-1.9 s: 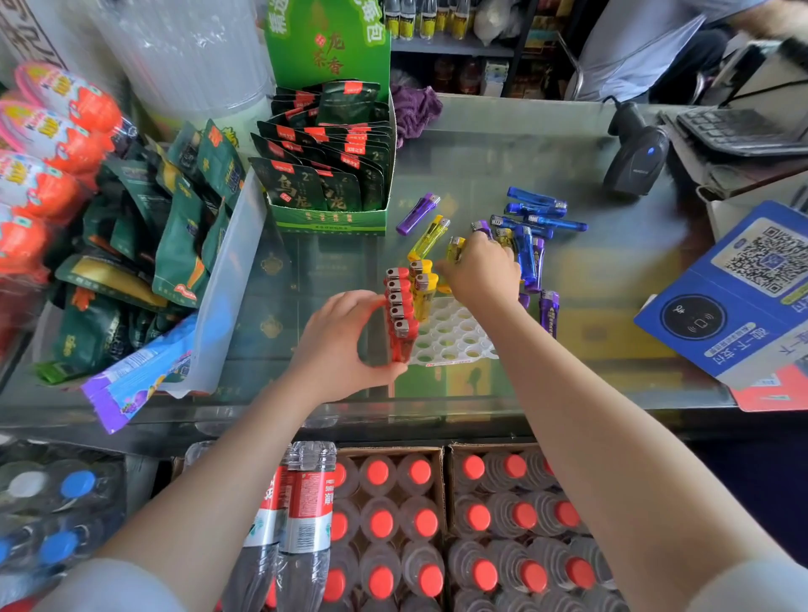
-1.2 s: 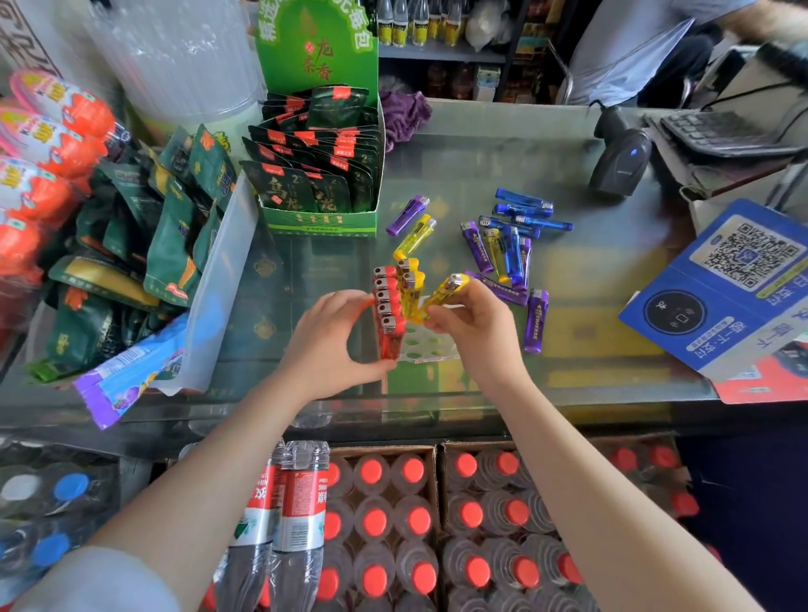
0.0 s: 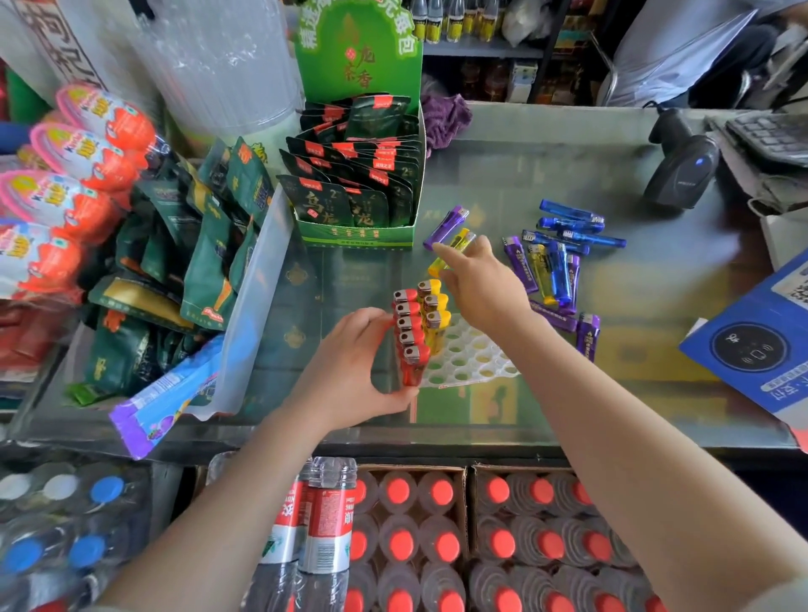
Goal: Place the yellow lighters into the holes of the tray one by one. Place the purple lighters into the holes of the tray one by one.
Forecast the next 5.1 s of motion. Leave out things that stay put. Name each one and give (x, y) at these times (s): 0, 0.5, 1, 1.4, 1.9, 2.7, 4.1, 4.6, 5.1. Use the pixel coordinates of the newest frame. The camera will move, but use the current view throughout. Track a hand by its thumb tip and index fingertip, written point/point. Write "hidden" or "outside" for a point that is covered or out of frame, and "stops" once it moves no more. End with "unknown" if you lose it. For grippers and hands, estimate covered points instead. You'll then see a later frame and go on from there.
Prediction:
yellow lighter: (452, 250) (460, 257) (471, 325) (441, 338) (442, 342) (471, 340) stops
yellow lighter: (542, 274) (542, 274) (542, 274) (542, 274) (542, 274) (542, 274) (489, 358) (473, 349) (468, 353)
left hand: (419, 385)/(406, 324) (418, 377)/(404, 320) (419, 379)/(403, 319) (419, 378)/(402, 316) (420, 378)/(402, 317) (425, 378)/(410, 316) (447, 380)/(431, 307) stops
right hand: (453, 269)/(439, 239) (493, 268)/(476, 259) (463, 331)/(461, 327) (438, 347)/(439, 329) (444, 343)/(444, 331) (504, 296)/(499, 288) (474, 374)/(477, 368) (460, 363)/(481, 353) (460, 366)/(480, 361)

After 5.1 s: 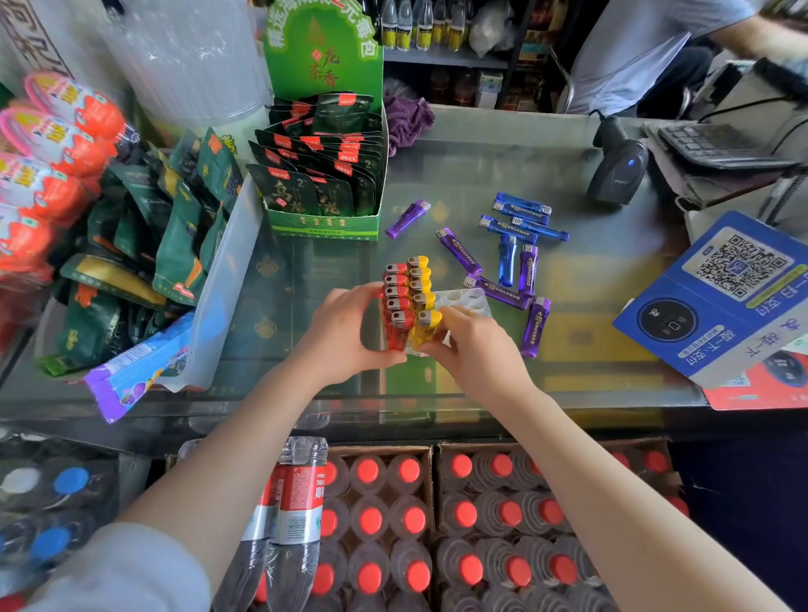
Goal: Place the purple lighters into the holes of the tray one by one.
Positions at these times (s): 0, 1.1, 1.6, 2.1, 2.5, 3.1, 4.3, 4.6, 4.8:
purple lighter: (497, 291) (482, 285) (469, 260) (452, 278) (457, 271) (444, 271) stops
purple lighter: (460, 252) (460, 252) (460, 252) (460, 252) (460, 252) (460, 252) (457, 238) (468, 238) (482, 257)
left hand: (410, 353)/(393, 289) (404, 361)/(390, 302) stops
right hand: (420, 341)/(438, 336) (505, 293)/(500, 289) (463, 277)/(453, 277) (439, 295)/(441, 290) (440, 291)/(431, 271) (432, 299)/(440, 295) (466, 256)/(473, 259) (469, 255)/(472, 260) (472, 274)/(468, 272)

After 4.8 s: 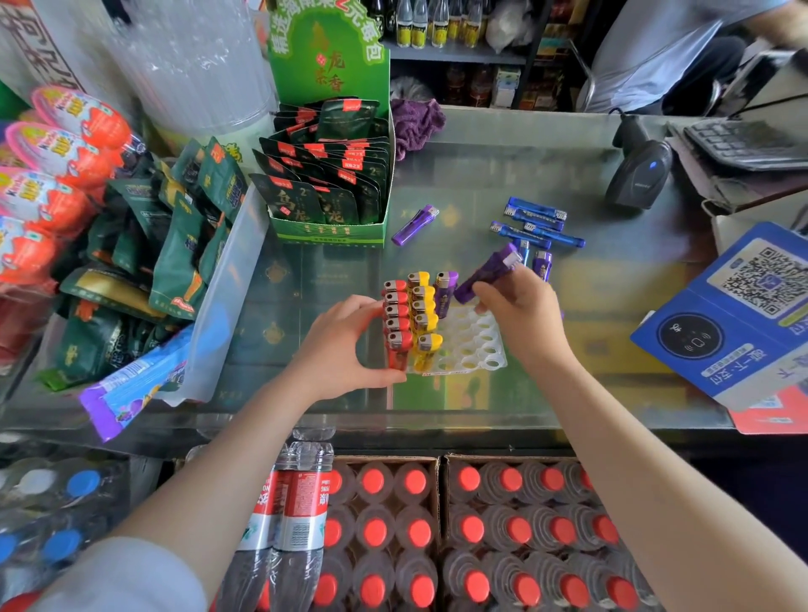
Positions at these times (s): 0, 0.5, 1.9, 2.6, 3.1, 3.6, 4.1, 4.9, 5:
purple lighter: (486, 274) (465, 311) (448, 301) (449, 301) (444, 294) stops
purple lighter: (550, 328) (550, 328) (550, 328) (550, 328) (547, 341) (484, 307) (450, 313) (449, 320) (441, 316)
right hand: (480, 285)/(475, 284) (459, 319)/(452, 320) (433, 320)/(456, 322) (436, 319)/(454, 317) (548, 334)/(570, 324) (480, 317)/(481, 318) (447, 331)/(454, 327) (444, 333)/(456, 328) (461, 333)/(464, 312)

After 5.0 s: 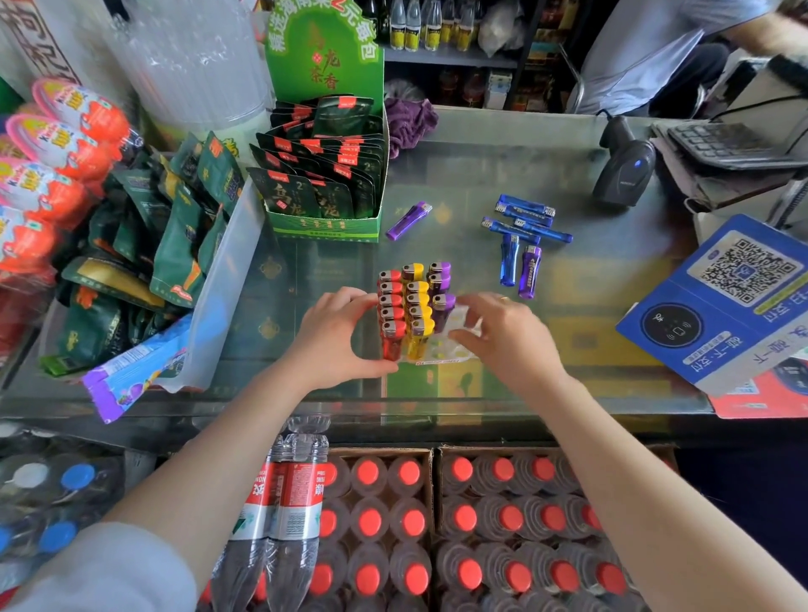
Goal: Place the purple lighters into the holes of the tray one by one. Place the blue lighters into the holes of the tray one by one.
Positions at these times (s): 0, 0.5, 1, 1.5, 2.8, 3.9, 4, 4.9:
purple lighter: (529, 271) (523, 263) (488, 271) (460, 314) (437, 319) (402, 315) stops
purple lighter: (408, 221) (408, 221) (408, 221) (408, 221) (408, 221) (453, 256) (464, 262) (436, 335)
left hand: (398, 363)/(386, 303) (404, 362)/(386, 305) (403, 361)/(388, 304) (403, 362)/(387, 302) (402, 361)/(386, 314) (377, 365)/(363, 312) stops
right hand: (453, 323)/(456, 304) (517, 277)/(528, 277) (481, 296)/(477, 286) (457, 327)/(458, 315) (436, 337)/(440, 329) (484, 274)/(458, 246) (495, 281)/(475, 244) (432, 346)/(427, 331)

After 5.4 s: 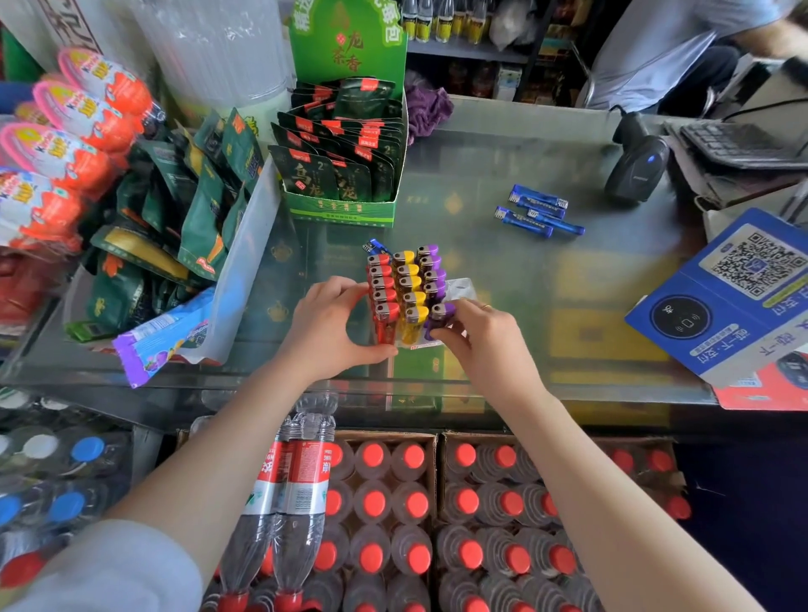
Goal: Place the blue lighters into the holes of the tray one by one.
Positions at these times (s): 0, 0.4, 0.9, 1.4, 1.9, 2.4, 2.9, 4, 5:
purple lighter: (438, 318) (434, 312) (461, 316) stops
blue lighter: (377, 249) (377, 249) (377, 249) (377, 249) (428, 260) (502, 265) (484, 259) (496, 252) (496, 252)
blue lighter: (524, 222) (524, 222) (524, 222) (524, 222) (524, 222) (524, 222) (524, 222) (519, 217) (532, 266)
left hand: (396, 346)/(376, 296) (395, 345)/(378, 297) (365, 352)/(350, 304) (355, 350)/(345, 304) (364, 349)/(353, 308) (423, 344)/(406, 295) (418, 340)/(404, 291) stops
right hand: (433, 328)/(443, 324) (428, 329)/(444, 329) (439, 260)/(434, 289) (412, 264)/(392, 241) (436, 267)/(435, 263) (488, 271)/(475, 264) (473, 279)/(474, 276) (533, 237)/(526, 216) (523, 278)/(523, 273)

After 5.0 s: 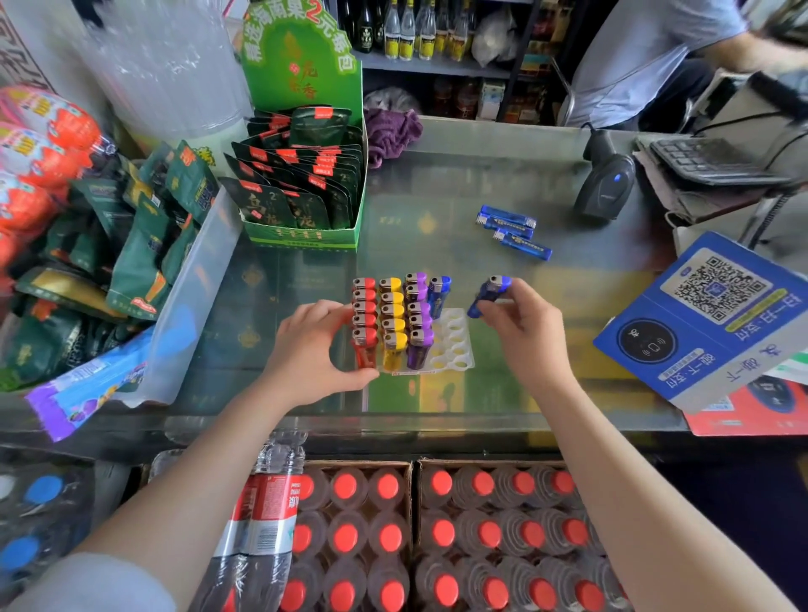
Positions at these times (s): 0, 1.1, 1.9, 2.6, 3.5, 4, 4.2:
blue lighter: (487, 295) (439, 298) stops
blue lighter: (523, 245) (523, 245) (498, 264) (461, 322) (442, 312) stops
blue lighter: (505, 226) (505, 226) (505, 226) (505, 226) (505, 226) (493, 223) (485, 236)
right hand: (485, 304)/(484, 299) (454, 292)/(466, 299) (514, 264)/(507, 255) (444, 329)/(450, 327) (442, 316)/(464, 314) (511, 236)/(506, 219) (502, 238)/(493, 237)

